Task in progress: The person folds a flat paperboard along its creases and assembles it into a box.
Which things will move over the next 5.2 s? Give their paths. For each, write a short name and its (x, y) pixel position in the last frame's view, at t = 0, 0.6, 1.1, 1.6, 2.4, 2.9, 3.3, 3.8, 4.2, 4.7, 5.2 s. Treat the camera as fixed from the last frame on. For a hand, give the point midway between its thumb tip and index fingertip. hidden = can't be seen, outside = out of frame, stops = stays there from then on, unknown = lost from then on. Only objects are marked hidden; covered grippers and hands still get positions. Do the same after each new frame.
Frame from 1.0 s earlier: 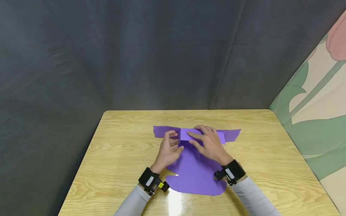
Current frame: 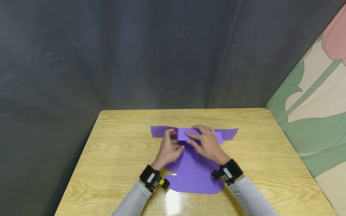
left hand: (183, 138) (185, 141) (187, 142) (182, 142) (169, 131) (165, 132) (165, 135) (168, 140) (171, 142) (177, 145) (181, 146)

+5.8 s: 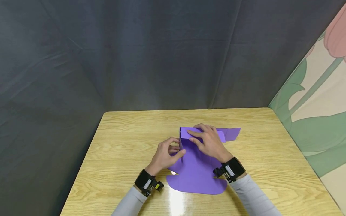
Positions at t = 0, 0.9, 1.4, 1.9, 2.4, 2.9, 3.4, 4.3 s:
left hand: (187, 147) (187, 145) (188, 138) (189, 136) (189, 138) (187, 138) stops

